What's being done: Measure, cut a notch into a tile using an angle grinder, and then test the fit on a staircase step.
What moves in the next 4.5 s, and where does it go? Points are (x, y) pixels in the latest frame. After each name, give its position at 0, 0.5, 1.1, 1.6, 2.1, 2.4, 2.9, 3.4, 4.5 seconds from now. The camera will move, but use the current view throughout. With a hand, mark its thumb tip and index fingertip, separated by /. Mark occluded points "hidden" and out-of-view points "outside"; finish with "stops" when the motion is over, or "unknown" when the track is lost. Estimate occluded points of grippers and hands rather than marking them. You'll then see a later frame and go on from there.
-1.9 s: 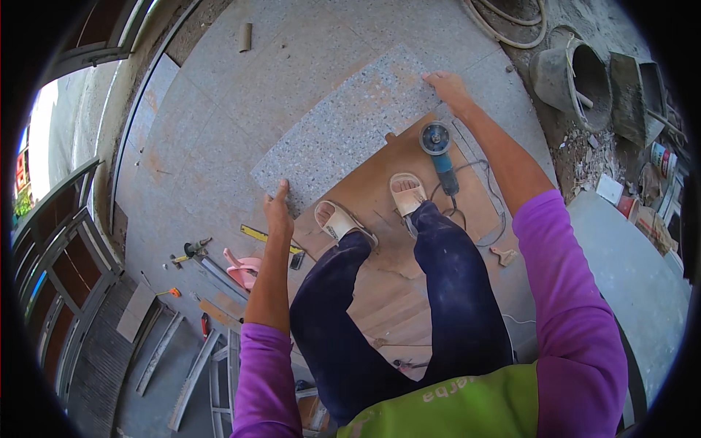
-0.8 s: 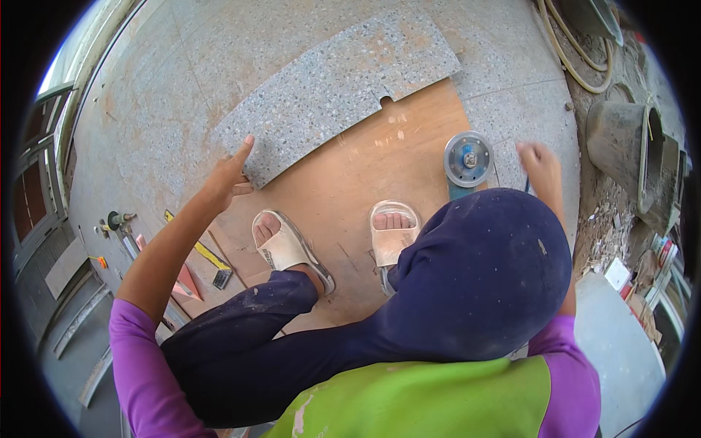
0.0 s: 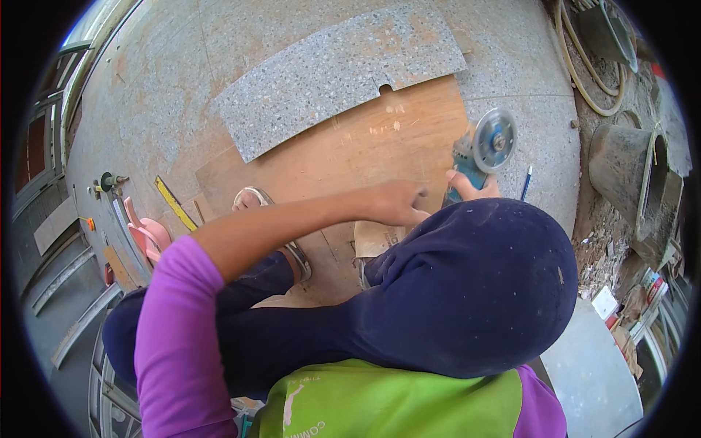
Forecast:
speckled grey notched tile: (340, 76) (340, 76) (340, 76) (340, 76) (340, 76) (340, 76) (351, 72) (378, 45) (349, 70)
teal angle grinder: (471, 166) (533, 154) (516, 135) (511, 137) (513, 139) (514, 144) (525, 165) (514, 162) (467, 164)
left hand: (439, 217)/(424, 198) (514, 220)/(522, 191) (511, 203)/(511, 170) (509, 198)/(507, 182) (510, 198)/(504, 178) (513, 212)/(495, 165) (356, 106)/(344, 70) (333, 78)/(332, 63) (354, 105)/(351, 78)
right hand: (465, 169)/(471, 166) (553, 149)/(532, 121) (565, 143)/(517, 103) (555, 141)/(505, 109) (552, 143)/(506, 119) (535, 143)/(507, 146) (527, 166)/(511, 164) (519, 168)/(500, 164) (459, 168)/(461, 160)

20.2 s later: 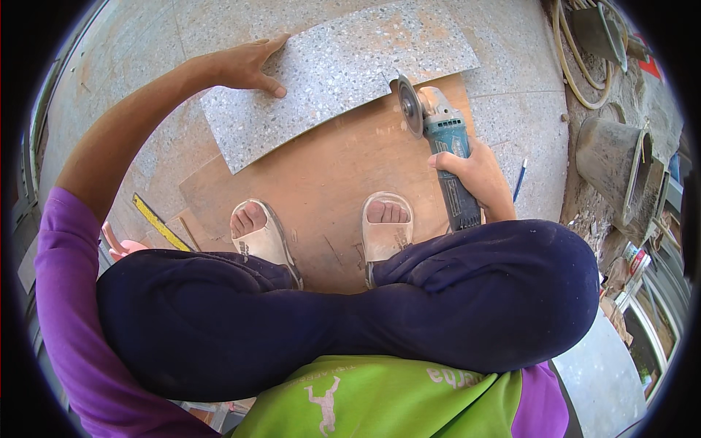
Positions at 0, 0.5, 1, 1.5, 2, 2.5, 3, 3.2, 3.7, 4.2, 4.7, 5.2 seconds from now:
teal angle grinder: (450, 147) (453, 155) (451, 157) (458, 158) (457, 149) (460, 138) (457, 134) (461, 136) (465, 163) (463, 146) (462, 142) (461, 139)
right hand: (438, 160)/(448, 154) (440, 167)/(450, 160) (437, 170)/(449, 163) (444, 174)/(456, 160) (445, 164)/(458, 153) (450, 153)/(463, 144) (448, 150)/(461, 141) (451, 150)/(463, 142) (456, 176)/(468, 166) (453, 161)/(465, 150) (453, 156)/(462, 147) (453, 154)/(466, 147)

